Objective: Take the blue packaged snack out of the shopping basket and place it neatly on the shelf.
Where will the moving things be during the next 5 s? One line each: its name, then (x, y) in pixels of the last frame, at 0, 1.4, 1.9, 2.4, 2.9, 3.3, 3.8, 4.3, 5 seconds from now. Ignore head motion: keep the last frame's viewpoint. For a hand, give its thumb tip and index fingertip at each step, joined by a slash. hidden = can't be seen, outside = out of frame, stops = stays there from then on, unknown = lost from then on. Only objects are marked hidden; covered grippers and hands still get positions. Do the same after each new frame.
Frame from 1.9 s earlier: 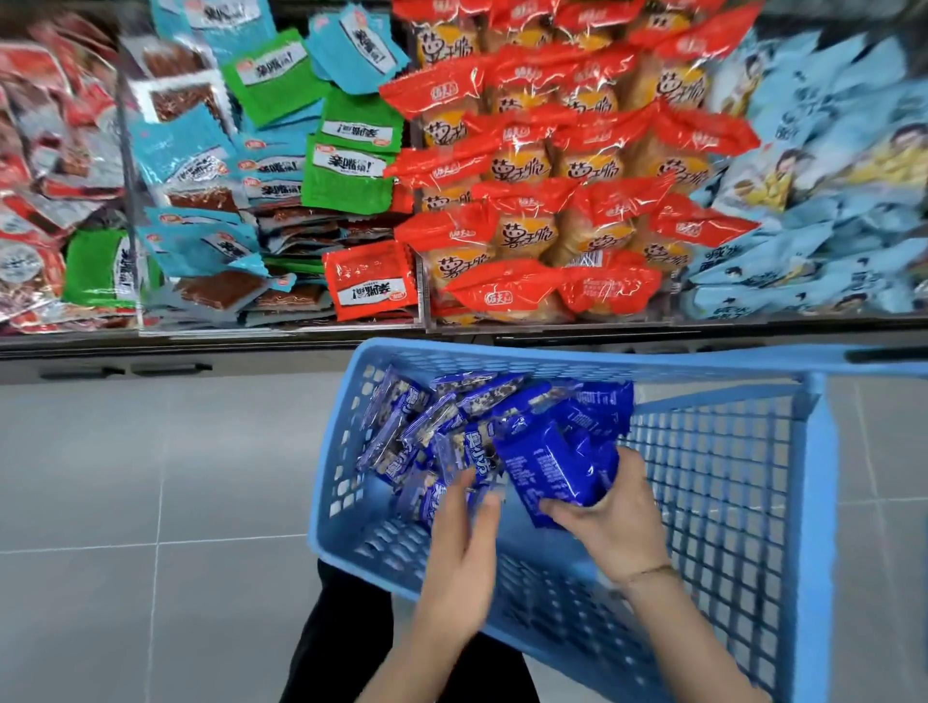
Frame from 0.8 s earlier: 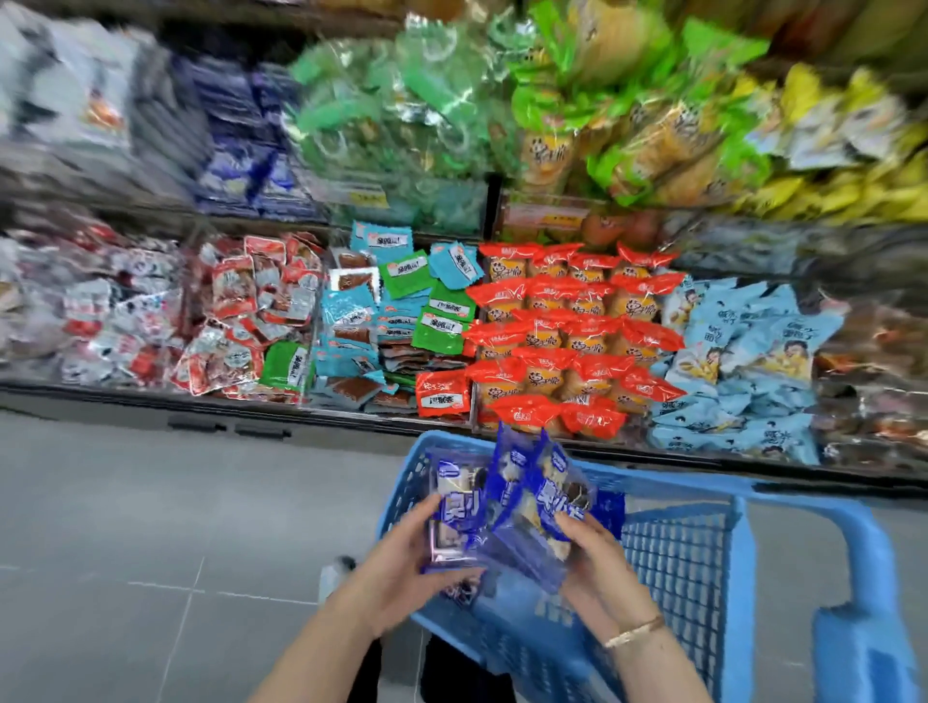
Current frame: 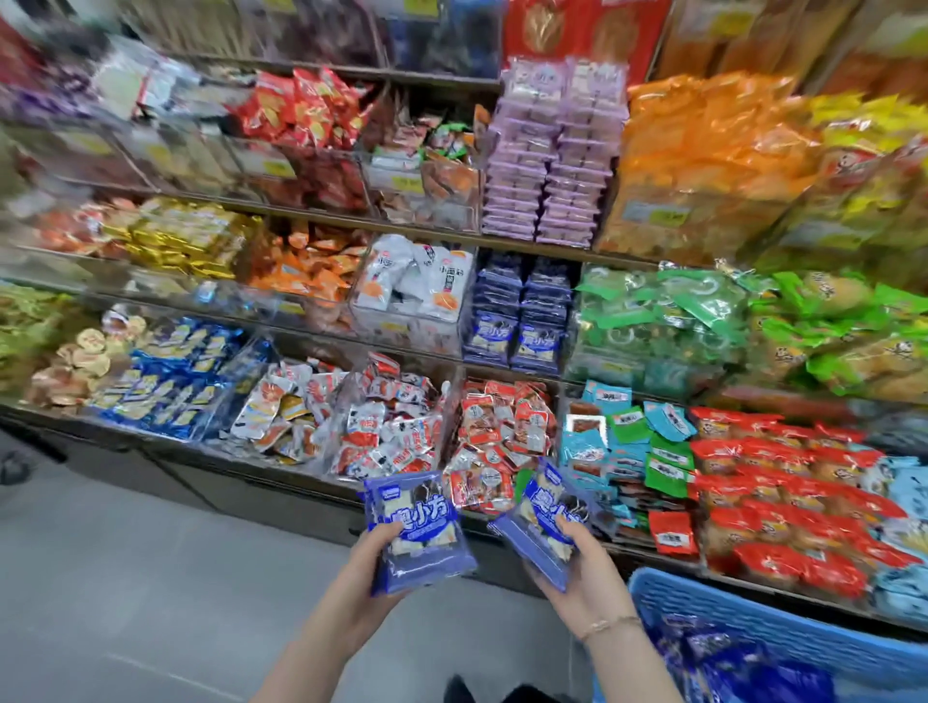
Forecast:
blue snack packet: (548, 522) (498, 263) (497, 262) (496, 260) (496, 260) (496, 260) (496, 260) (496, 260) hidden
blue snack packet: (416, 528) (394, 278) (408, 277) (409, 277) (423, 282) (505, 293) (548, 274) stops
blue snack packet: hidden hidden hidden hidden hidden (426, 297) (415, 291) (460, 289) (500, 263)
left hand: (411, 533)/(427, 521) (388, 271)/(395, 276) (402, 276)/(408, 275) (402, 272)/(410, 279) (415, 275)/(420, 285) (430, 279)/(412, 303) (418, 277)/(415, 298) (452, 276)/(451, 285) (437, 299)/(423, 301)
right hand: (545, 521)/(536, 509) (509, 284)/(508, 285) (501, 280)/(523, 284) (492, 291)/(488, 293) (470, 288)/(465, 298) (506, 304)/(518, 310) (554, 275)/(556, 286) (466, 303)/(472, 306) (507, 274)/(526, 276)

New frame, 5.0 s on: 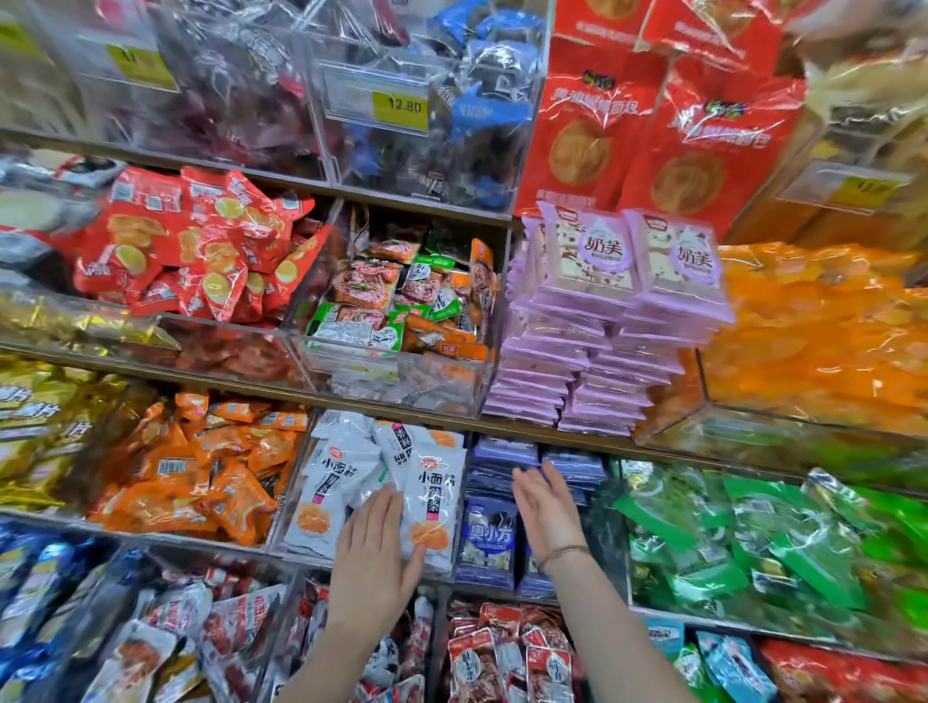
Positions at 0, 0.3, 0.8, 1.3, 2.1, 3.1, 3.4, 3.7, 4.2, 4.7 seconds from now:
left hand: (420, 538)/(393, 516) (420, 544)/(395, 516) (428, 542)/(395, 495) outside outside outside outside outside outside outside
right hand: (518, 477)/(538, 462) (498, 492)/(490, 484) (504, 495)/(498, 486) outside outside outside outside outside outside outside

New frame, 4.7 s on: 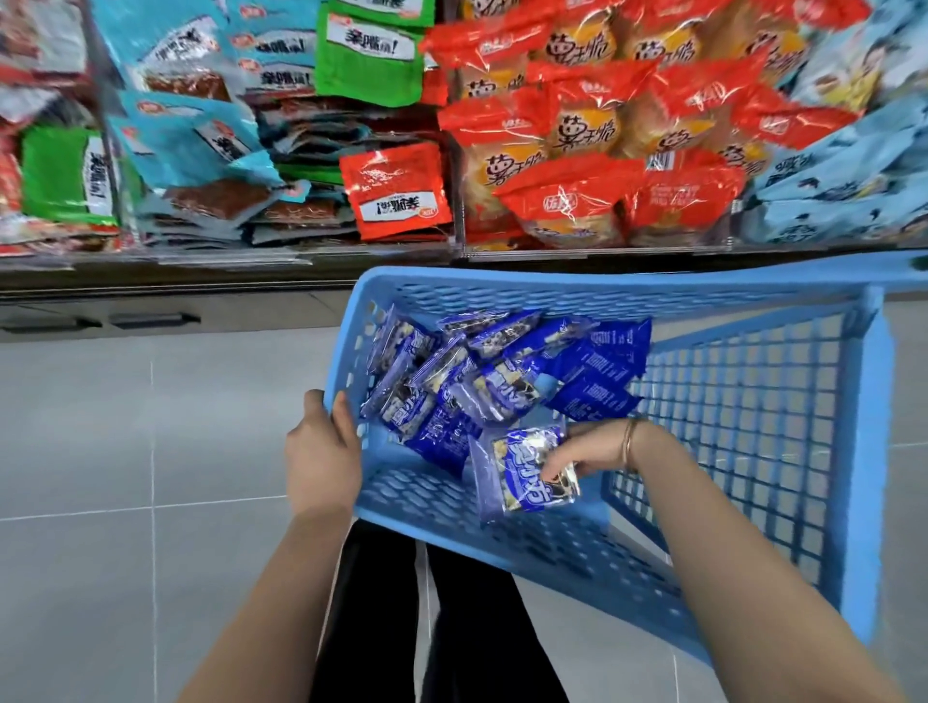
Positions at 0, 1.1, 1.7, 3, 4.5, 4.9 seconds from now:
blue snack packet: hidden (448, 377) (456, 382) (161, 351) hidden outside
blue snack packet: (525, 468) (502, 431) (361, 402) outside hidden hidden
blue snack packet: hidden hidden (318, 387) outside hidden hidden
left hand: (337, 394)/(332, 416) (364, 385)/(297, 355) (383, 407)/(332, 376) outside unknown
right hand: (534, 478)/(531, 463) (503, 449)/(520, 405) (468, 378)/(433, 408) (247, 368)/(237, 380) unknown

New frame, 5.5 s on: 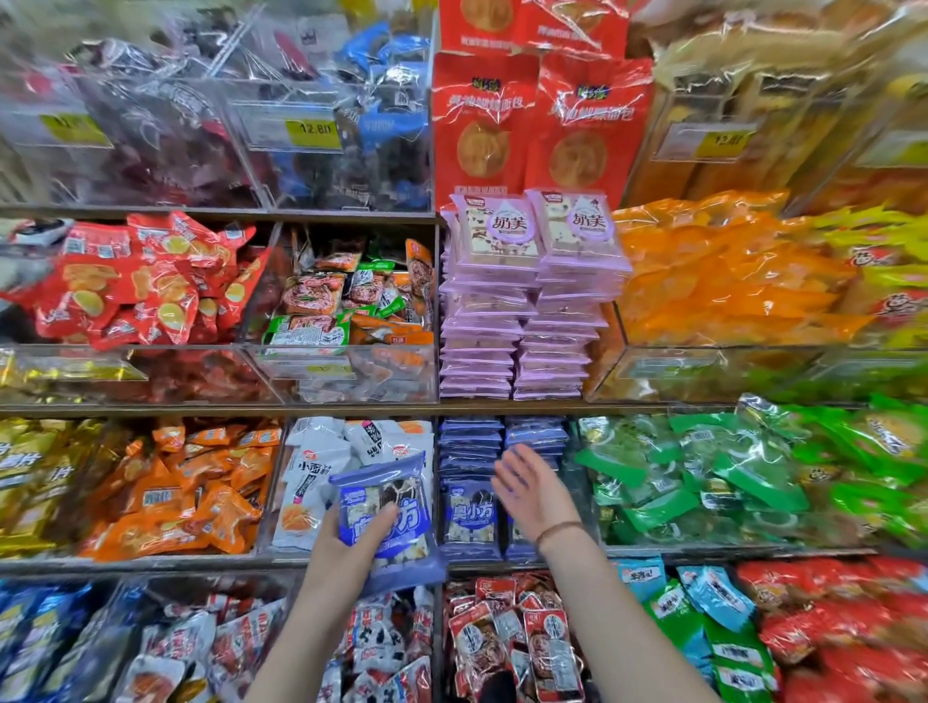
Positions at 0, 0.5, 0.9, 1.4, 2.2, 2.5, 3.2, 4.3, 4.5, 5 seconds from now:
blue snack packet: (386, 522) (465, 533) (481, 495) (471, 499) (471, 482) hidden hidden hidden hidden hidden
blue snack packet: (394, 542) (403, 546) (370, 553) (380, 544) (535, 500) stops
left hand: (391, 503)/(342, 482) (383, 505)/(379, 513) (346, 529)/(322, 529) (354, 534)/(334, 521) (462, 528)/(481, 477) (460, 534)/(480, 473) (474, 548)/(486, 478) outside outside outside
right hand: (516, 448)/(509, 447) (484, 530)/(484, 516) (499, 500)/(500, 511) (488, 516)/(497, 498) (538, 545)/(555, 543) (535, 579)/(526, 572) (526, 570)/(520, 560) outside outside outside

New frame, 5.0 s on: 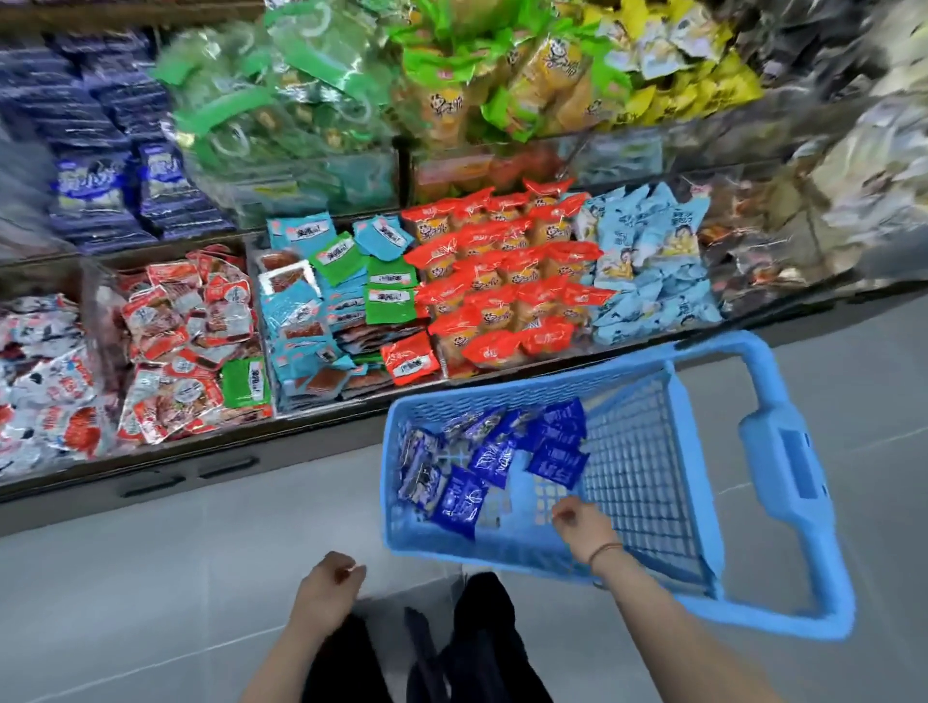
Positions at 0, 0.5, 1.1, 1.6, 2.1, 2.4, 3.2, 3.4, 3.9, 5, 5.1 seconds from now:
bunch of blue snack packets: (557, 462) (557, 462) (551, 470) (490, 458) (502, 462) (503, 468) (450, 475) (473, 468) (482, 487) (434, 481) (433, 482)
blue snack packet: (561, 419) (561, 419) (561, 419) (561, 419) (561, 419) (561, 419) (556, 427) (542, 446) (491, 467) (440, 468) (438, 469)
blue snack packet: hidden hidden (522, 403) (522, 403) (522, 403) (522, 403) (522, 403) (522, 403) (522, 403) (560, 427) (560, 439)
left hand: (361, 576)/(355, 576) (390, 498)/(382, 504) (402, 490)/(365, 483) (486, 463)/(501, 472) (473, 468)/(499, 461) (494, 460)/(498, 459) (456, 470)/(447, 465) (478, 465)/(469, 461) (496, 470)/(488, 469) (439, 474)/(434, 464) (438, 475)/(433, 466)
right hand: (557, 523)/(552, 527) (562, 463)/(562, 418) (543, 469)/(563, 452) (512, 461)/(501, 453) (522, 464)/(516, 433) (517, 477)/(509, 441) (561, 438)/(568, 430) (543, 462)/(548, 447) (509, 479)/(490, 467) (553, 435)/(556, 436) (559, 447)/(560, 443)

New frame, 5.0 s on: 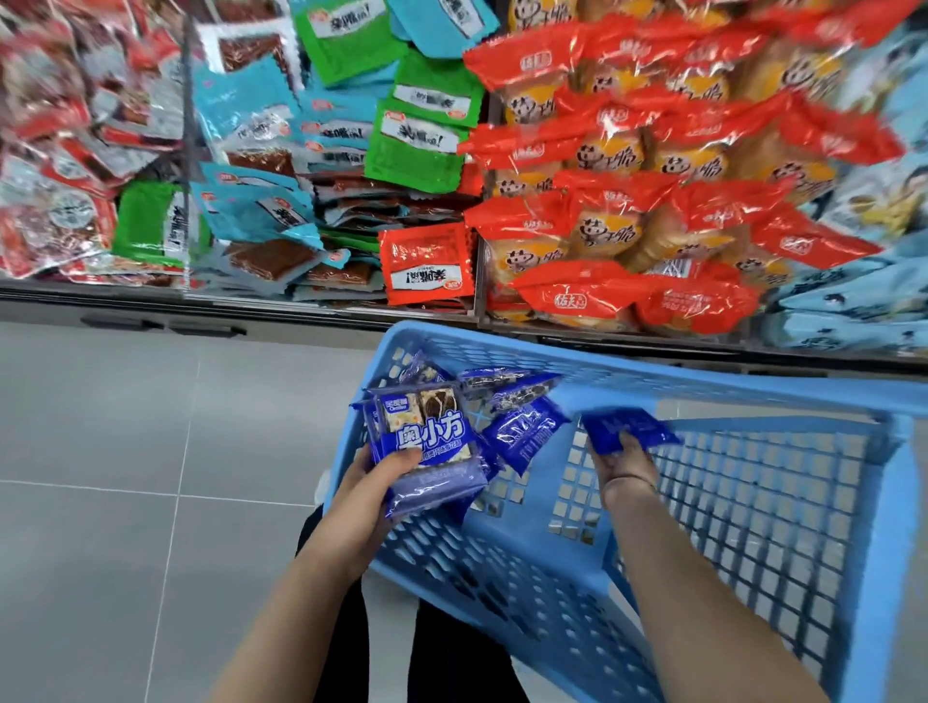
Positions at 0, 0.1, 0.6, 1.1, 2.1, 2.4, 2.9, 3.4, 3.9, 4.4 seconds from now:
bunch of blue snack packets: (413, 461) (407, 466) (239, 560) outside outside outside outside outside outside outside
blue snack packet: (428, 445) (418, 453) (172, 627) hidden hidden hidden hidden outside outside outside
blue snack packet: (628, 429) (624, 451) (334, 522) outside outside outside outside outside hidden hidden
left hand: (418, 460)/(422, 432) (413, 467)/(417, 439) (240, 608)/(274, 496) outside outside outside outside outside outside outside
right hand: (614, 434)/(616, 433) (617, 459)/(619, 450) (349, 540)/(357, 467) outside outside outside outside outside outside outside

